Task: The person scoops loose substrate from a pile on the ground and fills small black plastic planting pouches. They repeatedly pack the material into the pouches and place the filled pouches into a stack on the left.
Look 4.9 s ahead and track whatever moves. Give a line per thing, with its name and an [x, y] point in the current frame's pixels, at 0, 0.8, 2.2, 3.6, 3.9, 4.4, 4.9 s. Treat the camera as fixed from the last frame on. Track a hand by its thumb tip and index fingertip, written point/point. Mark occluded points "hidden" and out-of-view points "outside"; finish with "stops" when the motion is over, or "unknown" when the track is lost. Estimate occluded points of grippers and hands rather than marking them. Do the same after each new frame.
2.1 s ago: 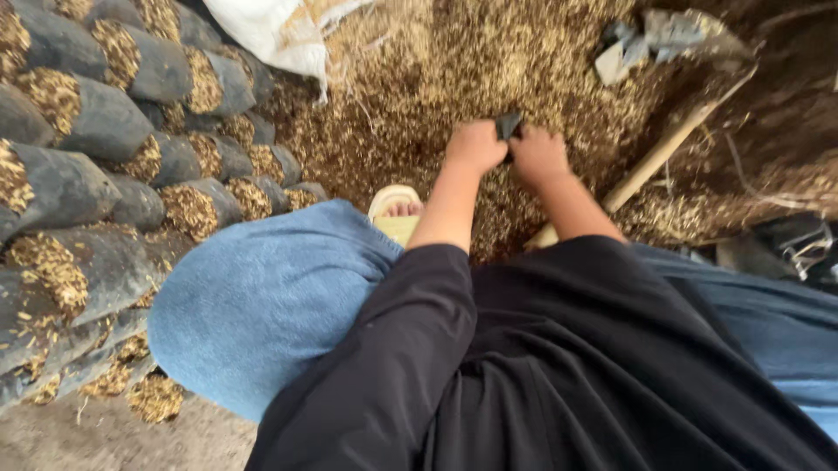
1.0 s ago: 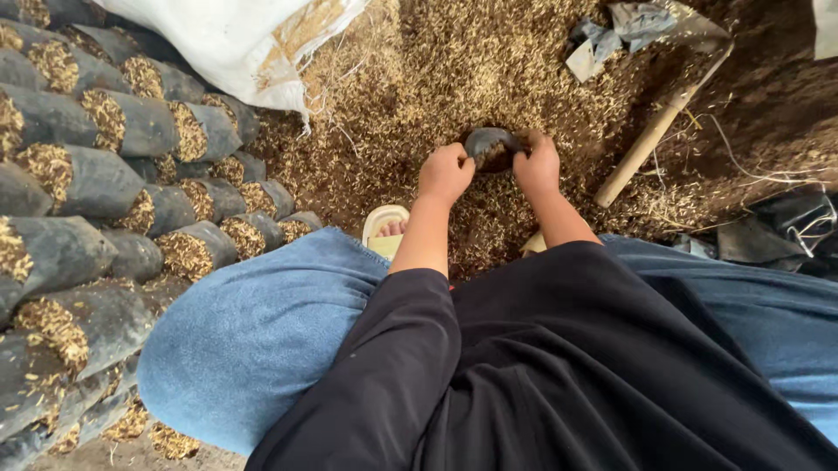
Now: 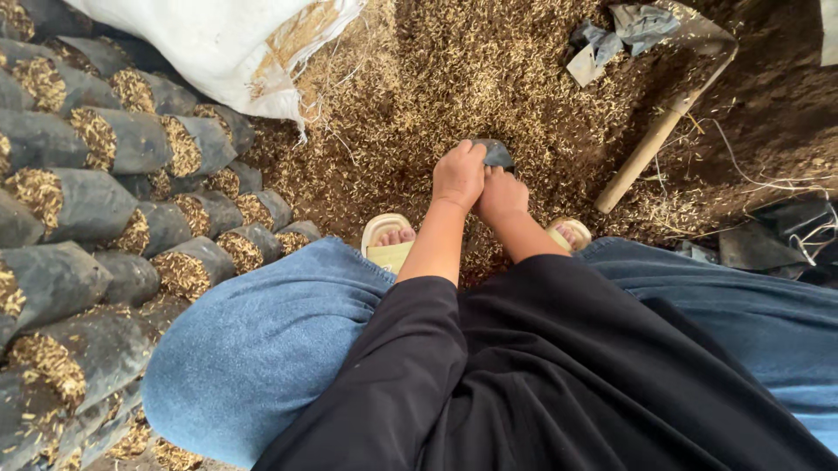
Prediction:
left hand: [484, 162]/[481, 157] [485, 168]/[459, 180] [471, 166]/[461, 162] [475, 151]/[467, 156] [473, 146]/[468, 153] [471, 146]/[468, 152] [470, 152]/[468, 159]
right hand: [479, 191]/[487, 174] [509, 154]/[518, 139] [502, 157]/[491, 135] [516, 128]/[505, 116] [495, 160]/[479, 140] [508, 150]/[483, 141] [498, 167]/[481, 151]

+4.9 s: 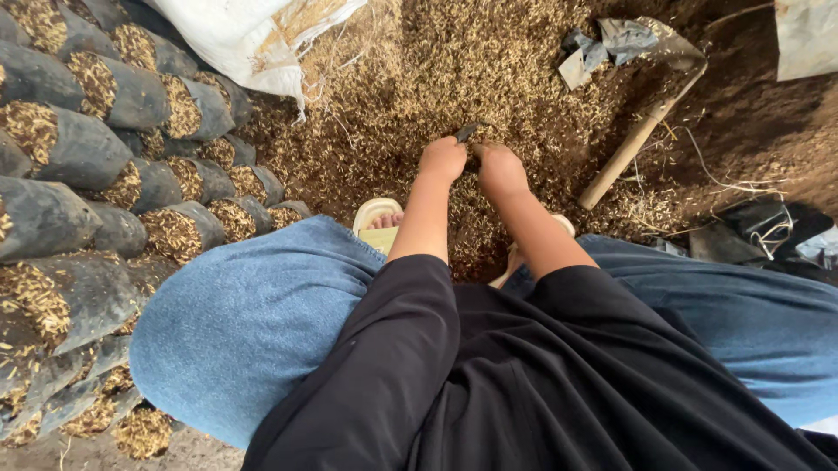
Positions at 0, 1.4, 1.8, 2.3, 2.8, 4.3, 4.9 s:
left hand: [461, 145]/[459, 152] [474, 158]/[453, 173] [471, 163]/[458, 177] [462, 162]/[460, 175] [457, 165]/[455, 165] [465, 169]/[456, 179] [473, 152]/[456, 154]
right hand: [489, 159]/[473, 143] [512, 100]/[541, 83] [522, 112]/[533, 92] [514, 154]/[494, 123] [486, 190]/[473, 146] [501, 153]/[494, 139] [494, 197]/[483, 156]

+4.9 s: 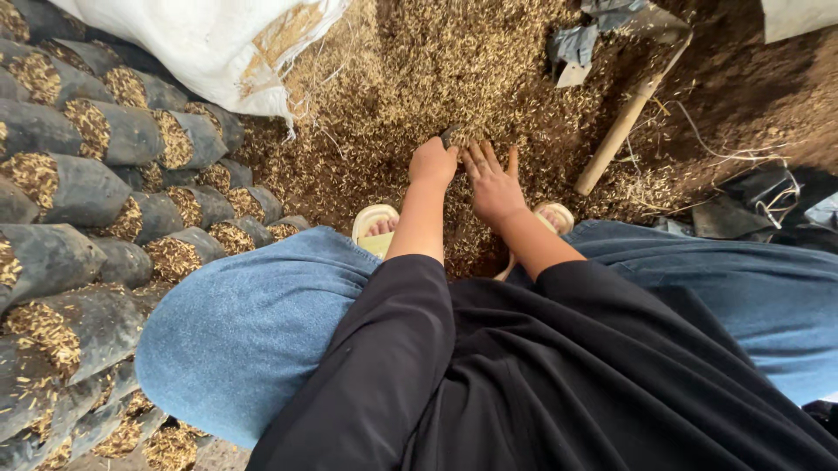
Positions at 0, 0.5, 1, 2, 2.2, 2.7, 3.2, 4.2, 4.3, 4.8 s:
left hand: [456, 147]/[441, 151] [452, 140]/[436, 148] [445, 140]/[430, 145] [448, 172]/[441, 175] [447, 171]/[441, 180] [446, 148]/[436, 167] [465, 162]/[434, 166] [447, 141]/[443, 138] [448, 140]/[443, 139] [450, 154]/[435, 148]
right hand: [480, 187]/[465, 149] [491, 119]/[475, 102] [476, 99]/[463, 93] [481, 188]/[458, 151] [487, 188]/[465, 155] [500, 175]/[496, 156] [491, 155]/[489, 149] [456, 141]/[470, 134] [457, 141]/[471, 136] [461, 157]/[485, 147]

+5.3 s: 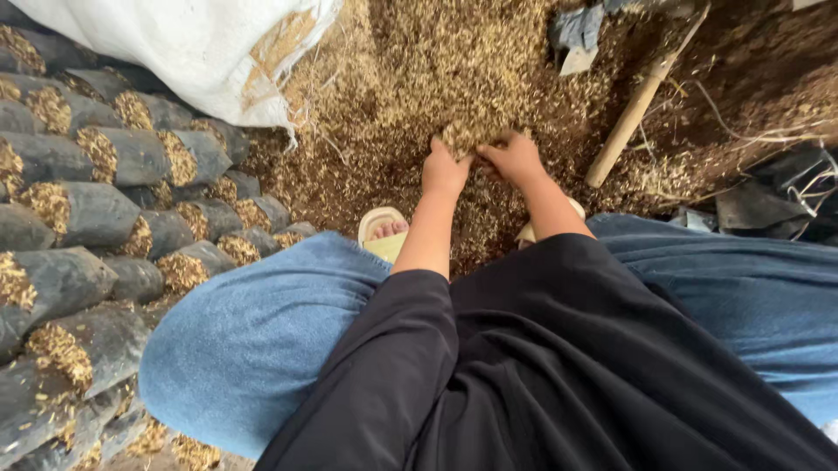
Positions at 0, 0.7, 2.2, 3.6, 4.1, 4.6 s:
black plastic planting pouch: [465, 140] [462, 145] [467, 141] [466, 137] [427, 23] [149, 250]
left hand: [475, 155]/[440, 142] [456, 163]/[437, 150] [459, 159]/[454, 173] [455, 152]/[445, 162] [392, 47]/[392, 57] [99, 293]/[103, 272]
right hand: [488, 146]/[497, 144] [516, 157]/[502, 142] [498, 132]/[500, 121] [501, 133]/[489, 125] [472, 34]/[456, 17] [141, 241]/[133, 234]

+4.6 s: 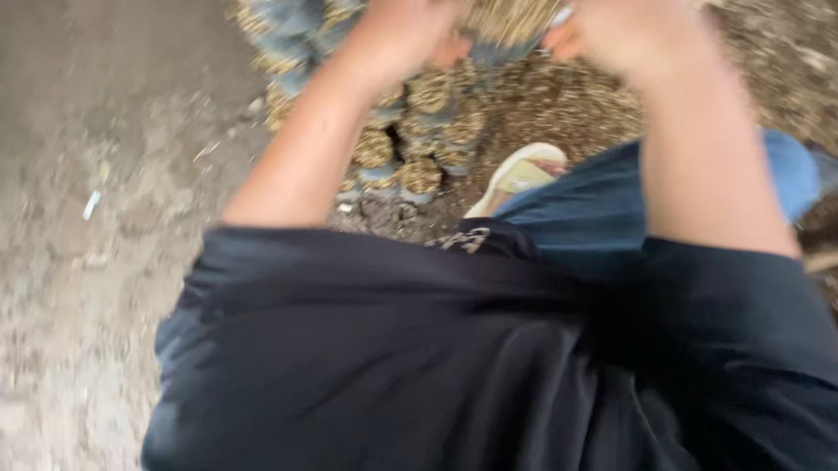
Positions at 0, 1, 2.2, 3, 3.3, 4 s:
black plastic planting pouch: [508, 26] [360, 223] hidden hidden hidden hidden
crumpled gray-black plastic pouch: [756, 183] [756, 183] [756, 183] [746, 154] [752, 167] [731, 174]
left hand: [453, 23]/[457, 18] [349, 242]/[356, 239] unknown
right hand: [533, 11]/[515, 10] [400, 181]/[389, 172] [760, 188]/[771, 184] [732, 191]/[736, 178] [758, 175]/[754, 176] [749, 181]/[747, 180]

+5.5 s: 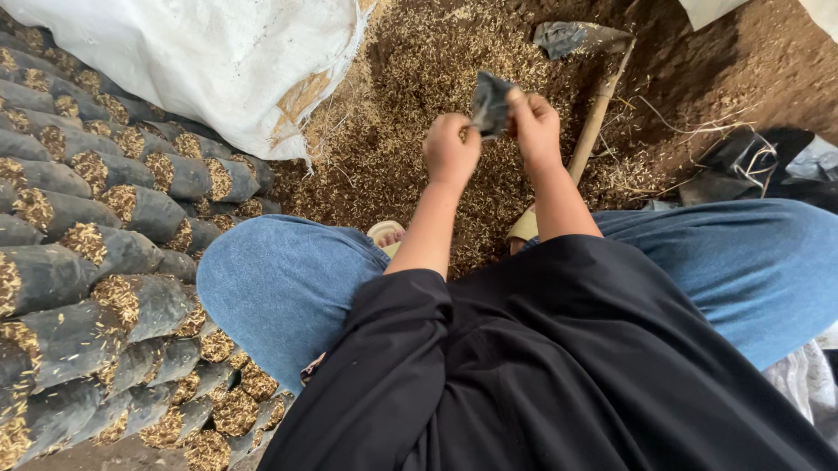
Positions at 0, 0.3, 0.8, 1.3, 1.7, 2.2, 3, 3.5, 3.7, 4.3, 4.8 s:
crumpled gray-black plastic pouch: [491, 105] [497, 115] [491, 126] [491, 131] [494, 134] [504, 129] [456, 154] [470, 144] [454, 149] [438, 163] [421, 155]
left hand: [479, 128]/[474, 128] [472, 135]/[472, 129] [464, 126]/[463, 128] [460, 126]/[458, 131] [463, 129]/[458, 127] [476, 139]/[475, 121] [426, 135]/[428, 136] [440, 142]/[440, 134] [452, 148]/[434, 139] [411, 148]/[412, 144] [395, 138]/[393, 134]
right hand: [517, 94]/[519, 110] [523, 112]/[511, 87] [496, 109]/[509, 113] [508, 105]/[509, 112] [497, 112]/[489, 117] [521, 101]/[507, 105] [454, 193]/[442, 171] [503, 108]/[467, 120] [484, 111]/[447, 136] [468, 113]/[476, 107] [438, 147]/[440, 106]

